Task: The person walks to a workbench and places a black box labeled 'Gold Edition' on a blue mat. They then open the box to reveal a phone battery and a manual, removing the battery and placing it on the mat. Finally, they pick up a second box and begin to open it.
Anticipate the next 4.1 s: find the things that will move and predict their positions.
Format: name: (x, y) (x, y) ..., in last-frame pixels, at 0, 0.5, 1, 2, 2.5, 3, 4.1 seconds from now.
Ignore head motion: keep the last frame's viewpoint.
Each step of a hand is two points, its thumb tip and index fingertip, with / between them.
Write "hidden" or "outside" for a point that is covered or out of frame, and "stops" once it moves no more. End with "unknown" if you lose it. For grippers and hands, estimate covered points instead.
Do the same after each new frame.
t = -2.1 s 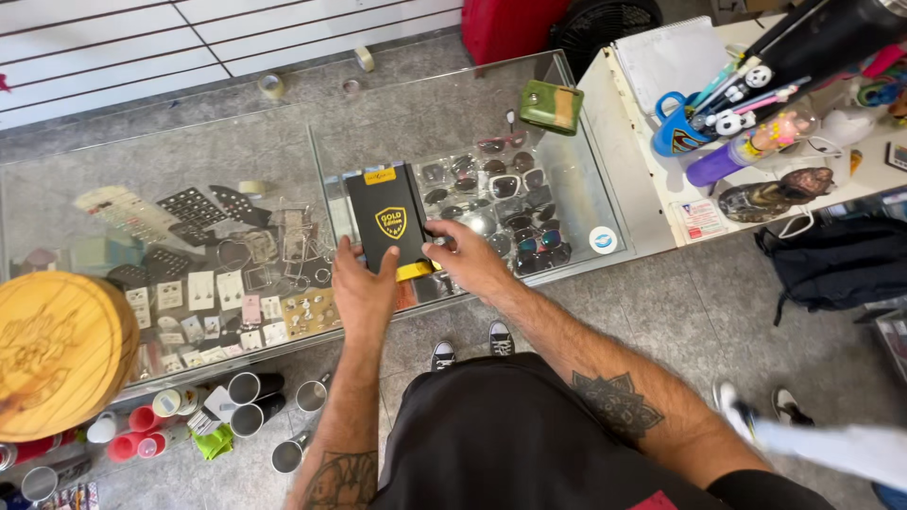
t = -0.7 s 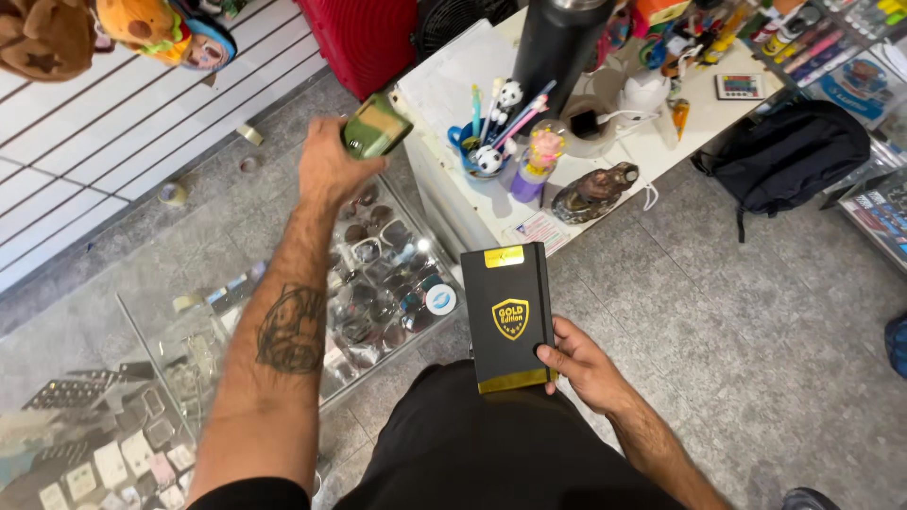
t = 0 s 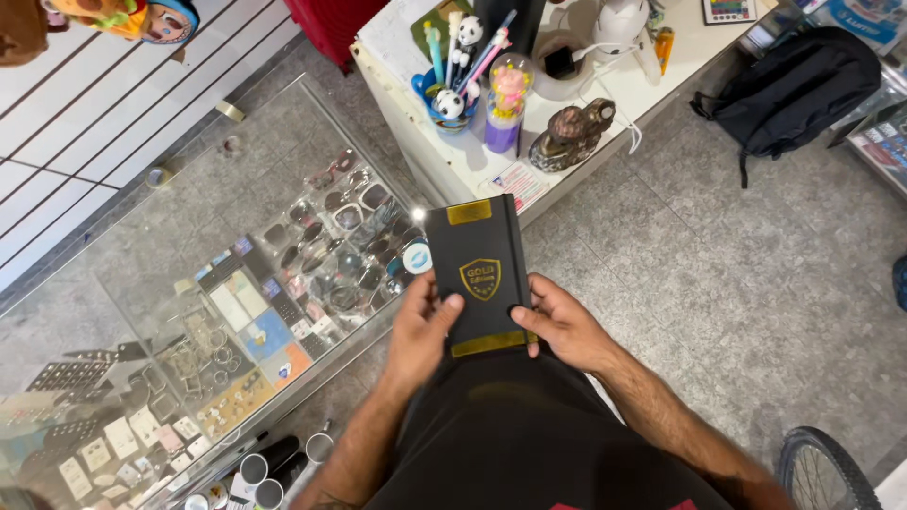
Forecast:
black Gold Edition box: (479, 278) (499, 356) (694, 391) outside outside outside outside
left hand: (462, 292)/(455, 263) (482, 371)/(481, 351) (692, 401)/(690, 382) outside outside outside outside
right hand: (512, 311)/(503, 298) (523, 395)/(518, 384) (734, 433)/(721, 419) outside outside outside outside

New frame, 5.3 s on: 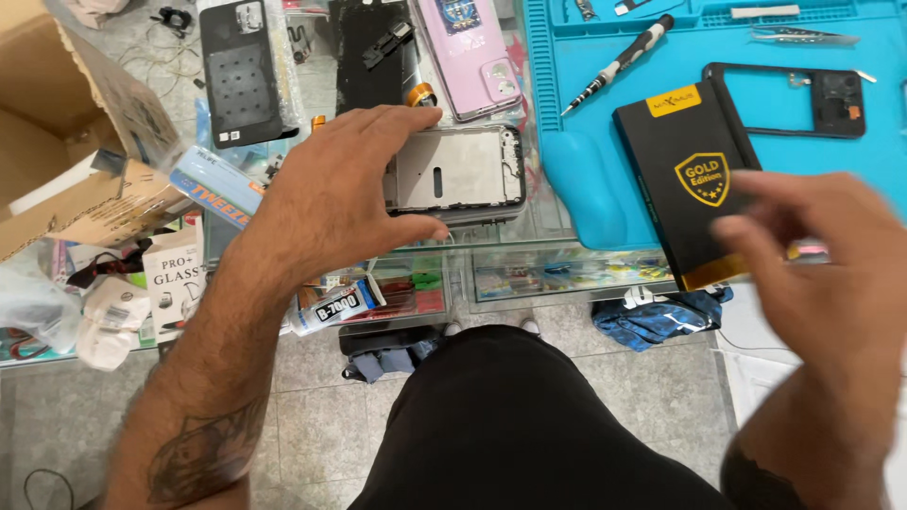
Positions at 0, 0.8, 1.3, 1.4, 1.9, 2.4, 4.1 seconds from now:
clear plastic tray holding a silver phone chassis: (442, 170) (417, 176) (385, 179) (383, 184) (383, 184) (383, 184) hidden
left hand: (440, 238)/(431, 114) (405, 243)/(401, 112) (370, 248)/(367, 97) (374, 256)/(367, 104) (620, 290)/(620, 220) (637, 269)/(617, 200) (545, 279)/(526, 204)
right hand: (719, 217)/(735, 175) (510, 219)/(501, 105) (757, 224)/(756, 181) (785, 248)/(785, 217) (882, 263)/(904, 247) (896, 248)/outside outside

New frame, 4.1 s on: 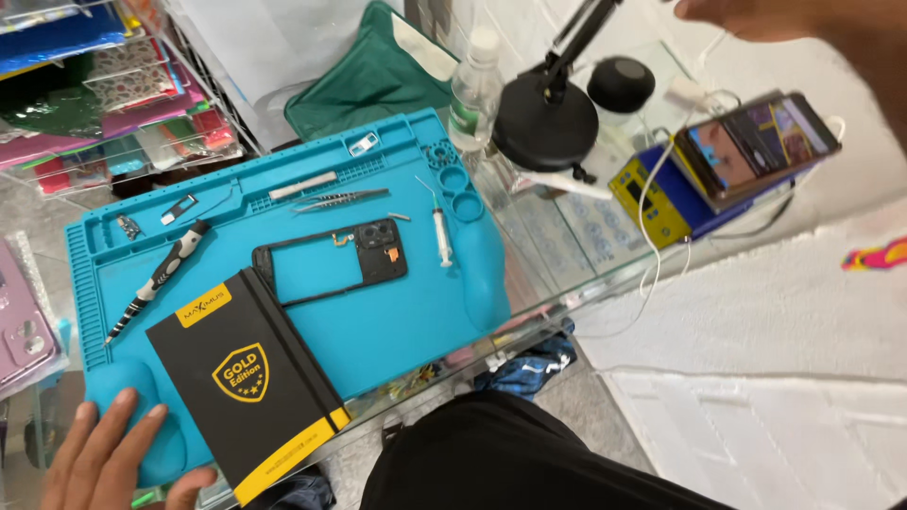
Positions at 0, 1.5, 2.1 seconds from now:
left hand: (211, 475)/(154, 409) (188, 445)/(148, 413) (185, 445)/(149, 410)
right hand: (684, 13)/(686, 3) (573, 63)/(548, 82) (588, 63)/(553, 67)

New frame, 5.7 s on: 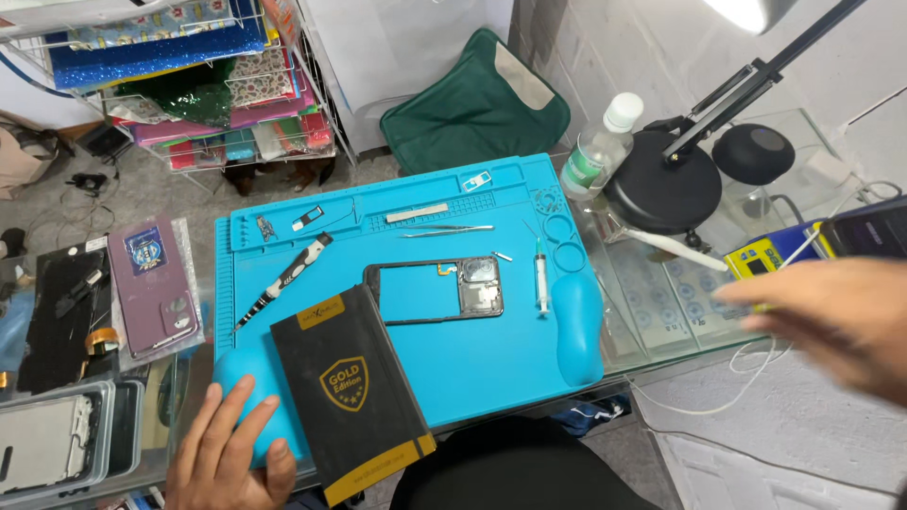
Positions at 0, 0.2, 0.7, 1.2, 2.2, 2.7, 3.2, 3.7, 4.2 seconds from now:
small white syringe: (541, 283) (541, 283) (541, 283) (544, 247) (402, 199) (415, 193) stops
left hand: (279, 434)/(274, 399) (313, 447)/(275, 399) stops
right hand: (761, 314)/(738, 289) (566, 394)/(559, 368) (560, 304)/(582, 287) (545, 256)/(558, 233) (422, 201)/(414, 192) unknown

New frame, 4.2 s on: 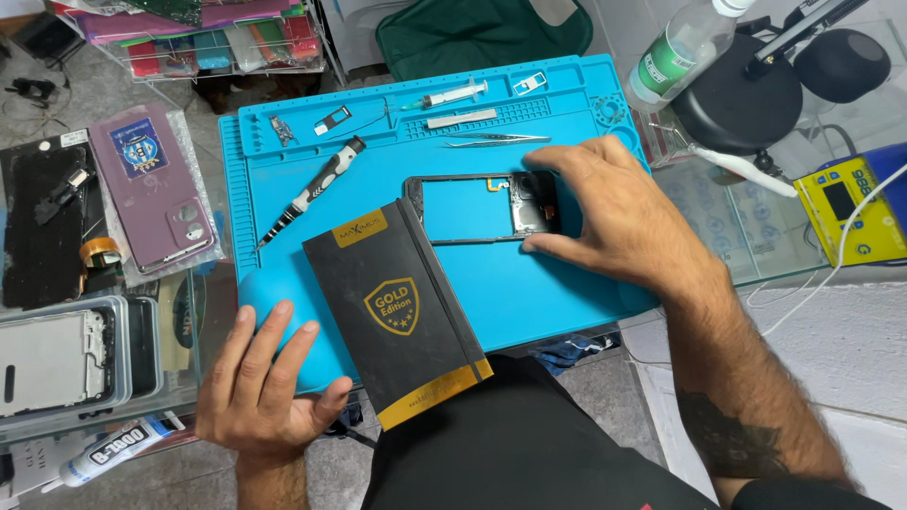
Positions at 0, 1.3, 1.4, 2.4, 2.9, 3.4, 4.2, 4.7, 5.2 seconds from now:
black Gold Edition box: (394, 309) (394, 308) (395, 309) (380, 301) (382, 301) (387, 285) stops
black hollow phone frame: (482, 208) (492, 220) (490, 220) (523, 226) (613, 238) (605, 234) (731, 238) (727, 231) (714, 227)
left hand: (344, 382)/(312, 325) (419, 413)/(407, 391) (402, 395)/(412, 390) (402, 393)/(380, 393) (435, 409)/(409, 377) (526, 291)/(498, 191) (566, 311)/(543, 201) (508, 344)/(483, 268) (477, 343)/(454, 279)
right hand: (529, 253)/(532, 163) (514, 279)/(520, 185) (507, 280)/(511, 179) (571, 269)/(574, 197) (643, 292)/(671, 220) (637, 297)/(667, 212) (715, 303)/(797, 269) (682, 295)/(782, 268) (663, 306)/(773, 264)

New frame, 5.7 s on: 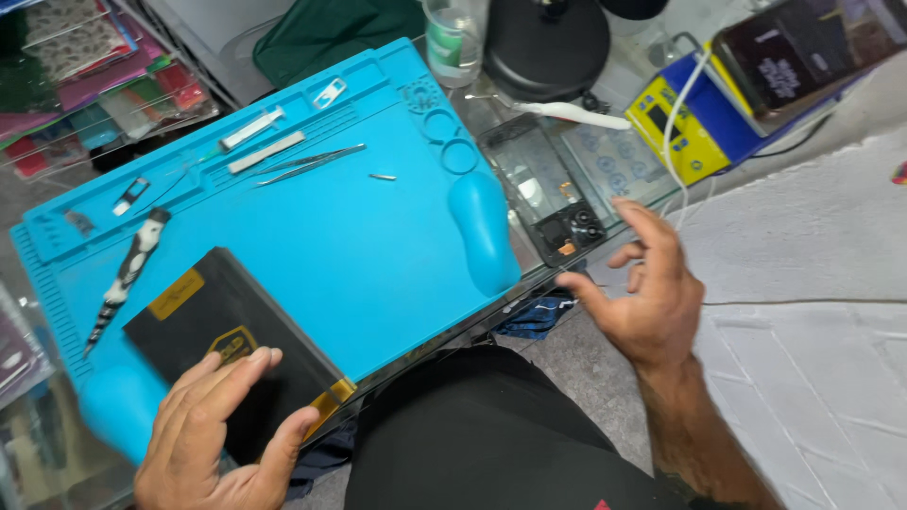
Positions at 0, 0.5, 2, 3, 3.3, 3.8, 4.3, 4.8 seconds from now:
black Gold Edition box: (235, 354) (235, 354) (256, 326) (263, 323) (250, 324) (250, 327) (236, 337) (239, 335)
left hand: (308, 394)/(260, 350) (229, 435)/(185, 408) (343, 392)/(272, 357) (343, 390)/(266, 365) (306, 429)/(234, 373) (219, 469)/(63, 501) (146, 483)/(70, 495) (123, 456)/(91, 449)
right hand: (563, 275)/(628, 209) (433, 345)/(425, 324) (361, 373)/(362, 376) (403, 229)/(389, 227) (391, 271)/(386, 267) (394, 268)/(390, 259) (363, 331)/(339, 308) (362, 318)/(342, 307)

